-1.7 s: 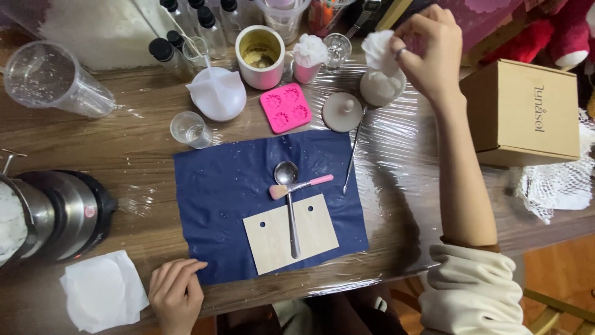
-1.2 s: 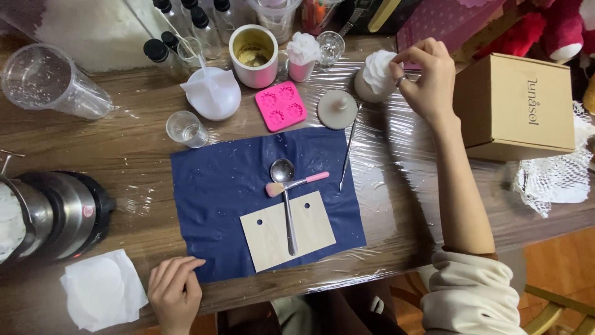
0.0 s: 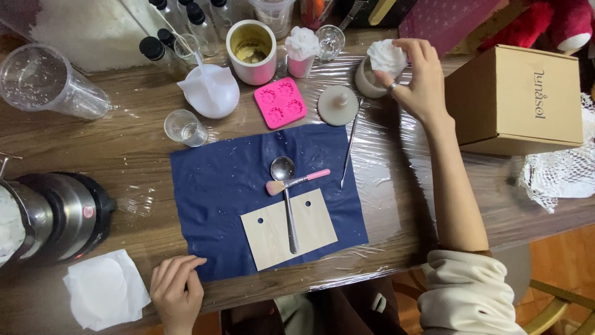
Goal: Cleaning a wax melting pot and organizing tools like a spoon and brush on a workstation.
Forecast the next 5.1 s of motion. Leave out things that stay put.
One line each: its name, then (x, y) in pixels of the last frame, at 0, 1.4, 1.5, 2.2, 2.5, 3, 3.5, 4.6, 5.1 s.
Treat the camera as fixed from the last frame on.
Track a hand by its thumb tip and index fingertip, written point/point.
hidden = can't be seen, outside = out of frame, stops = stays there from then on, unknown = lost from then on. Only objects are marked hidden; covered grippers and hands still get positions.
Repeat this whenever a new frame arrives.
white wax rose candle: (386, 58) (387, 66) (391, 63) (320, 149) (336, 99) (341, 107) (342, 108) (336, 102) (330, 105)
left hand: (184, 265)/(205, 263) (184, 265)/(206, 262) (184, 264)/(206, 263) (340, 167)/(317, 113) (355, 110)/(314, 53) (349, 125)/(327, 65) (352, 125)/(331, 66) (348, 118)/(324, 61) (350, 120)/(322, 71)
right hand: (377, 71)/(394, 46) (377, 80)/(403, 45) (378, 77)/(411, 41) (370, 147)/(376, 78) (380, 83)/(385, 62) (364, 71)/(377, 67) (363, 93)/(370, 64) (359, 87)/(371, 70) (354, 68)/(369, 74)

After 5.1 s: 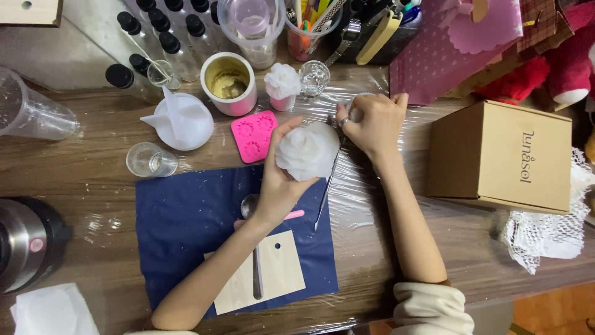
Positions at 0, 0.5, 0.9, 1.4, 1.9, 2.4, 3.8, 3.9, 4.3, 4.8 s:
white wax rose candle: (303, 154) (322, 153) (349, 149) (390, 116) (384, 119) (383, 122) (387, 121) (387, 121) (391, 119) (391, 118)
white wax chunks: hidden (417, 106) (447, 113) (468, 111) (474, 111) stops
left hand: (324, 171)/(297, 118) (337, 180)/(315, 126) (354, 168)/(329, 107) (374, 133)/(387, 100) (370, 134)/(380, 98) (387, 122)/(376, 106) (380, 114)/(375, 112) stops
right hand: (339, 107)/(354, 114) (435, 75)/(425, 93) (467, 94)/(460, 91) (493, 94)/(485, 80) (498, 93)/(490, 82) (499, 92)/(491, 82) (495, 92)/(486, 81) (494, 91)/(485, 81) (496, 92)/(488, 81) (498, 91)/(491, 81)

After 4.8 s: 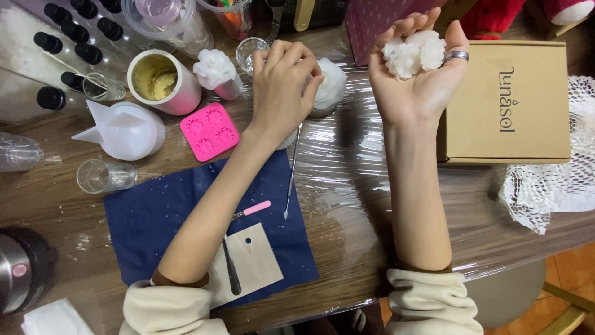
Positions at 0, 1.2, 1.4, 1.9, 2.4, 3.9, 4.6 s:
white wax rose candle: (328, 83) (322, 86) (324, 86) (321, 85) (308, 85) (291, 61) (322, 85)
grey ribbed jar: (324, 107) (324, 107) (324, 107) (324, 107) (324, 107) (300, 89) (320, 104)
white wax chunks: (413, 54) (414, 54) (414, 53) (417, 52) (429, 50) (437, 50) (426, 52)
left hand: (321, 76)/(314, 75) (323, 81)/(318, 70) (324, 78)/(320, 77) (331, 90)/(322, 70) (249, 72)/(256, 72) (290, 106)/(311, 29) (324, 111)/(329, 57)
right hand: (450, 24)/(439, 13) (450, 23)/(439, 13) (450, 23)/(438, 12) (453, 22)/(442, 11) (464, 26)/(452, 9) (464, 23)/(461, 7) (467, 29)/outside

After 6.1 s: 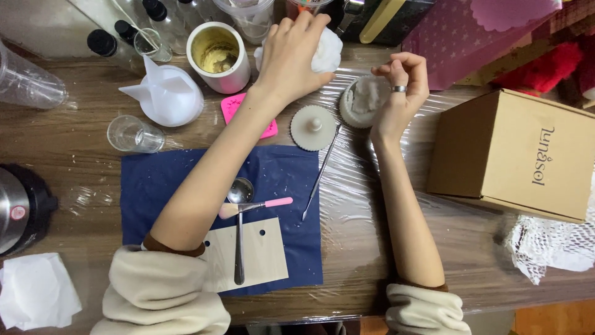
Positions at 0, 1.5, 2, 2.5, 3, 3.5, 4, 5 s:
grey round lid with knob: (313, 128) (364, 96) (364, 96) (365, 95) (365, 93) (353, 95) (353, 95) hidden
left hand: (331, 74)/(326, 23) (261, 140)/(253, 129) (242, 182)/(245, 181) (238, 180)/(243, 180) (237, 177)/(240, 179) (149, 202)/(180, 193) (139, 231)/(156, 208) outside
right hand: (396, 62)/(391, 60) (361, 86)/(388, 92) (374, 91)/(390, 90) (374, 87)/(392, 84) (369, 87)/(397, 90) (541, 101)/(500, 84) outside (94, 330)/(108, 320)

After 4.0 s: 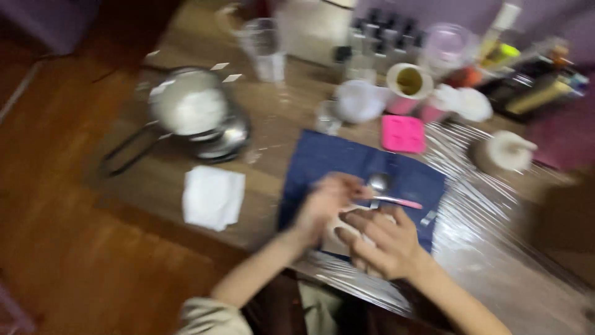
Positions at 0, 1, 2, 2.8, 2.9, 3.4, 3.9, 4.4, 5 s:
steel melting pot with black handle: (190, 102) (203, 129) (174, 125) (196, 120) (196, 121) (207, 131) stops
white paper tissue: (213, 197) (213, 197) (218, 212) (208, 159) (207, 159) stops
left hand: (343, 193)/(355, 184) (162, 160)/(148, 163) (115, 164)/(116, 161) (146, 155)/(145, 153) (149, 155)/(147, 153) (167, 162)/(158, 147) (179, 168)/(157, 145) (167, 151)/(160, 138) (164, 151)/(157, 152)
right hand: (350, 255)/(339, 233) (293, 247)/(299, 246) (222, 231)/(226, 229) (211, 194)/(214, 156) (211, 191)/(212, 156) (243, 161)/(248, 149) (242, 112)/(231, 103) (265, 121)/(239, 110) (255, 107)/(236, 107)

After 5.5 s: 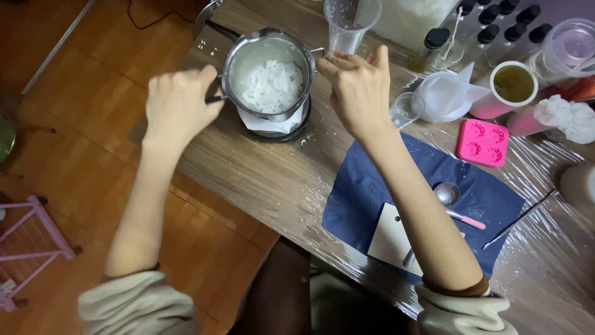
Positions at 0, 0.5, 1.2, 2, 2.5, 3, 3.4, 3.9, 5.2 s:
steel melting pot with black handle: (268, 74) (269, 69) (268, 61) (319, 84) (416, 110) (371, 171) (352, 190) (358, 192) (328, 208)
white paper tissue: (272, 119) (272, 119) (272, 119) (272, 119) (272, 119) (272, 98) (187, 68) (220, 113) (350, 195)
left hand: (219, 92)/(211, 82) (216, 83)/(207, 80) (211, 69)/(203, 78) (238, 70)/(248, 67) (228, 99)/(205, 74) (254, 112)/(239, 129) (178, 80)/(183, 94) (230, 148)/(245, 171) (321, 202)/(352, 180)
right hand: (342, 71)/(319, 64) (343, 76)/(319, 60) (347, 58)/(320, 49) (377, 98)/(388, 102) (485, 151)/(474, 135) (421, 186)/(424, 189) (397, 194)/(397, 197) (395, 197)/(399, 203) (355, 230)/(372, 188)

